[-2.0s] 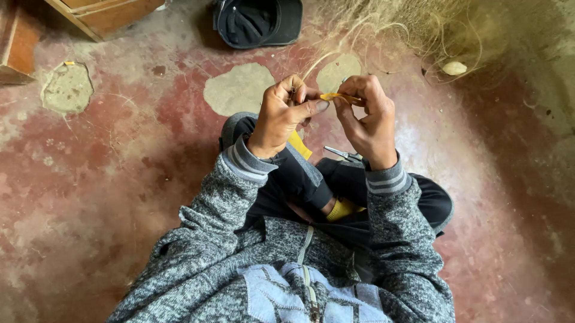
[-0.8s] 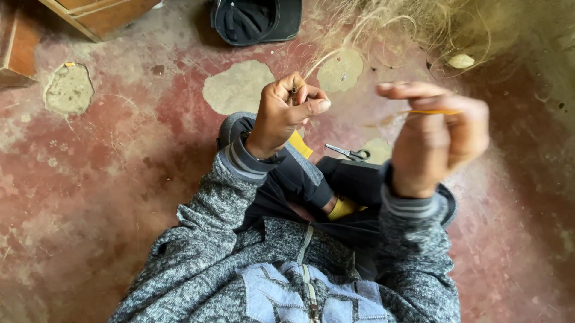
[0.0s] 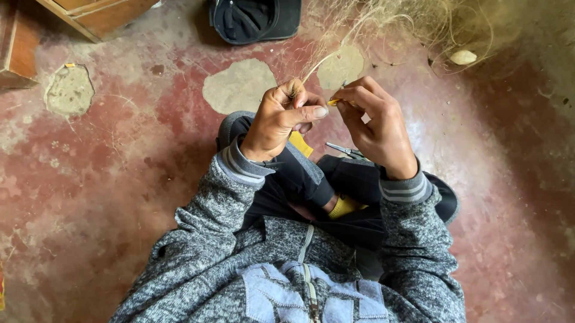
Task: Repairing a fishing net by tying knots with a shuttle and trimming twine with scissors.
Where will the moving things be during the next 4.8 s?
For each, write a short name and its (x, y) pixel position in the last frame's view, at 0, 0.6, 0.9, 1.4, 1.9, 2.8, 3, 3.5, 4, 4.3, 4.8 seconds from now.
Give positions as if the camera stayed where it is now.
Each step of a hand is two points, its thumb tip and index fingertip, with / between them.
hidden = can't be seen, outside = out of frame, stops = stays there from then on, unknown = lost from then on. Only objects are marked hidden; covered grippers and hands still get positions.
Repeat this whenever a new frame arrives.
yellow netting shuttle: (335, 102) (338, 108) (340, 109) (329, 111) (321, 115) (424, 201) (373, 207) (331, 227) (442, 187) (473, 144) (386, 215)
pale fishing net: (395, 20) (398, 23) (401, 24) (402, 24) (399, 23) (399, 29) stops
left hand: (326, 109)/(296, 109) (328, 114)/(298, 113) (331, 116)/(300, 115) (333, 119)/(301, 118) (328, 116)/(301, 118) (322, 119)/(291, 118) (329, 116)/(297, 121) (324, 118)/(293, 121) (319, 116)/(288, 123) (313, 117)/(286, 122) (307, 110)/(283, 117)
right hand: (339, 102)/(332, 101) (340, 107)/(335, 106) (342, 108)/(347, 100) (338, 108)/(336, 96) (329, 116)/(318, 111) (420, 203)/(419, 205) (367, 211)/(369, 199) (325, 223)/(317, 220) (437, 181)/(425, 165) (468, 130)/(459, 123) (378, 204)/(370, 199)

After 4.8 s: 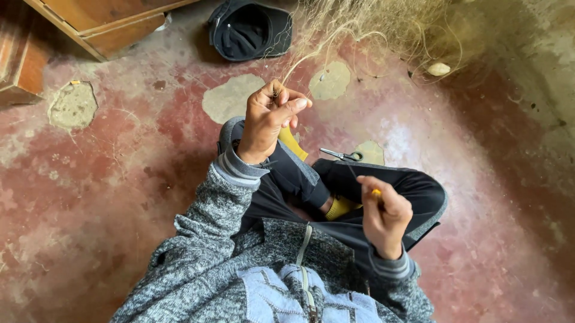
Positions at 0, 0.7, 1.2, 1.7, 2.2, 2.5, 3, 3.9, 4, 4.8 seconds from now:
yellow netting shuttle: (377, 195) (324, 226) (310, 232) (317, 232) (346, 118) (343, 110) (345, 107) (346, 112) stops
pale fishing net: (377, 27) (386, 28) (390, 30) (390, 33) (386, 31) (379, 30) (380, 28) (386, 34) (387, 34) (384, 37)
left hand: (302, 101)/(281, 106) (310, 105)/(293, 104) (321, 110)/(319, 110) (318, 110)/(316, 99) (300, 100)/(301, 98) (291, 95)/(293, 94) (291, 100)/(292, 100) (301, 101)/(293, 104) (300, 100)/(292, 100) (293, 96)/(295, 108)
right hand: (369, 186)/(362, 182) (319, 221)/(311, 215) (311, 228)/(301, 221) (316, 228)/(302, 225) (334, 118)/(324, 106) (329, 111)/(322, 108) (330, 106)/(324, 104) (330, 112)/(324, 110) stops

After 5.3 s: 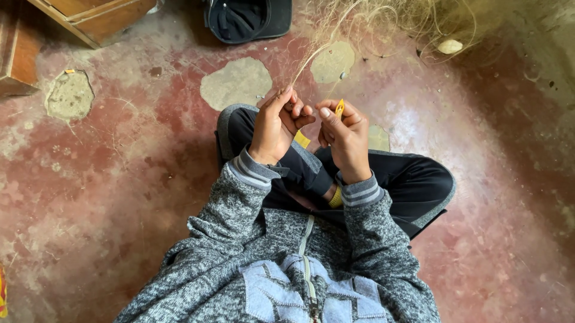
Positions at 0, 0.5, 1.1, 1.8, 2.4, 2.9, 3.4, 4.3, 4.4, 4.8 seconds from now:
yellow netting shuttle: (339, 109) (355, 117) (327, 108) (323, 103) (323, 103) (360, 188) (414, 276) stops
black-handled scissors: (341, 151) (341, 151) (341, 151) (341, 151) (341, 151) (341, 151) (341, 151) (332, 123) (332, 121) (333, 144)
pale fishing net: (388, 19) (386, 21) (384, 21) (383, 21) (379, 22) (386, 9) outside outside outside outside
left hand: (288, 86)/(293, 102) (284, 87)/(290, 102) (281, 86)/(288, 102) (273, 87)/(280, 102) (273, 89)/(281, 105) (282, 91)/(288, 105) (302, 78)/(305, 83) (295, 60)/(296, 68) (296, 61)/(297, 69) (302, 67)/(303, 74)
right hand: (322, 110)/(319, 105) (352, 123)/(342, 124) (336, 114)/(324, 102) (326, 109)/(319, 98) (327, 109)/(317, 100) (364, 172)/(363, 165) (426, 156)/(424, 156) (328, 127)/(332, 125) (328, 128)/(331, 124) (341, 143)/(337, 143)

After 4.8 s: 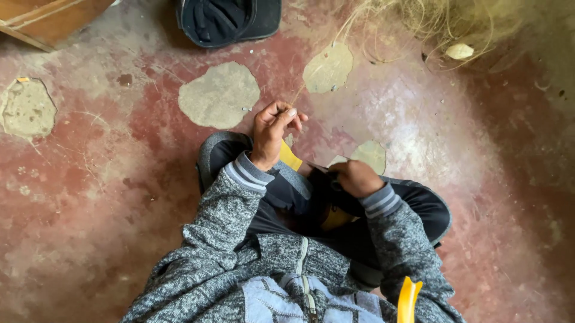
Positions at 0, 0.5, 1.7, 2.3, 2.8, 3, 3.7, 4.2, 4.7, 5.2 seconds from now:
black-handled scissors: (327, 171) (358, 140) (342, 113) (346, 114) (344, 151) stops
pale fishing net: (415, 20) (415, 28) (419, 32) (420, 28) (431, 26) (436, 35) (482, 57) (479, 57) (478, 59) (518, 64)
left hand: (294, 110)/(295, 117) (293, 113)/(294, 119) (300, 114)/(301, 120) (299, 114)/(300, 120) (319, 131)/(324, 137) (346, 141)/(351, 145) (403, 86)/(422, 98) (343, 114)/(344, 123) (346, 116)/(345, 126) (370, 129)/(368, 124)
right hand: (335, 172)/(331, 168) (354, 159)/(357, 136) (354, 132)/(350, 110) (358, 137)/(352, 115) (346, 141)/(350, 131) (385, 133)/(360, 119) (445, 159)/(428, 150) (491, 158)/(482, 145) (511, 145)/(505, 134) (536, 153)/(531, 133)

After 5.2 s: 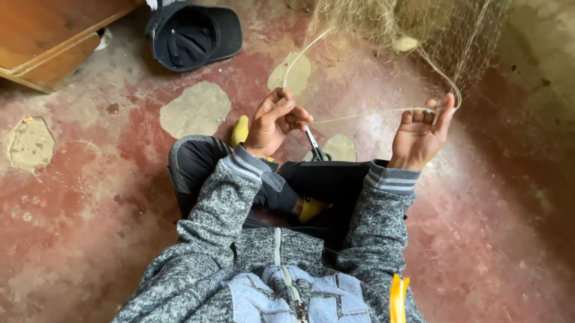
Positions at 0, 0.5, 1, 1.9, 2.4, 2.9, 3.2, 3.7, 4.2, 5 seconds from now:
black-handled scissors: (314, 146) (314, 146) (314, 146) (314, 146) (314, 146) (314, 146) (314, 146) (314, 146) (314, 146) (294, 159)
pale fishing net: (402, 31) (398, 29) (359, 33) (292, 7) (293, 8) (353, 2) outside (324, 3) (306, 6) outside
left hand: (292, 102)/(290, 98) (290, 116)/(302, 107) (275, 124)/(281, 117) (194, 105)/(202, 107) (197, 106)/(200, 116) (264, 125)/(259, 119) (256, 117)/(258, 110) (244, 107)/(251, 100) (246, 109)/(252, 104) (238, 107)/(247, 105)
right hand: (456, 111)/(450, 95) (449, 126)/(428, 106) (366, 126)/(358, 121) (346, 132)/(336, 136) (352, 136)/(340, 141) (383, 128)/(368, 132) (374, 126)/(362, 129) (355, 128)/(344, 131) (351, 125)/(337, 123) (295, 151)/(297, 149)

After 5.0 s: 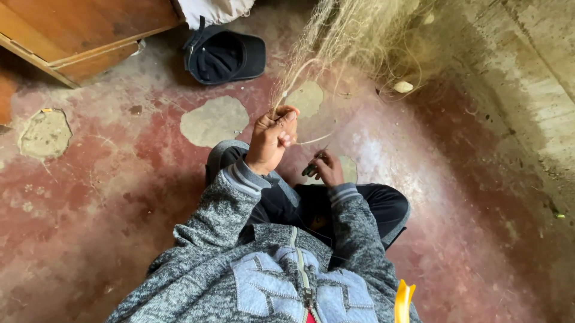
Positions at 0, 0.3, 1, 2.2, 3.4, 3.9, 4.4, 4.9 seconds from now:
black-handled scissors: (311, 168) (324, 175) (334, 160) (314, 153) (314, 146) (315, 147) (316, 159) (311, 160)
pale fishing net: (350, 38) (344, 45) (346, 47) (347, 46) (347, 47) (345, 48) (346, 52) (346, 56)
left hand: (293, 115)/(299, 114) (295, 116)/(300, 112) (295, 119)/(300, 117) (297, 123)/(304, 121) (301, 126)/(304, 122) (300, 127)/(303, 124) stops
right hand: (313, 161)/(313, 159) (323, 178)/(318, 170) (323, 178)/(328, 155) (311, 167)/(315, 145) (314, 160)/(315, 139) (314, 161)/(317, 142) (310, 177)/(317, 151) (312, 177)/(313, 153)

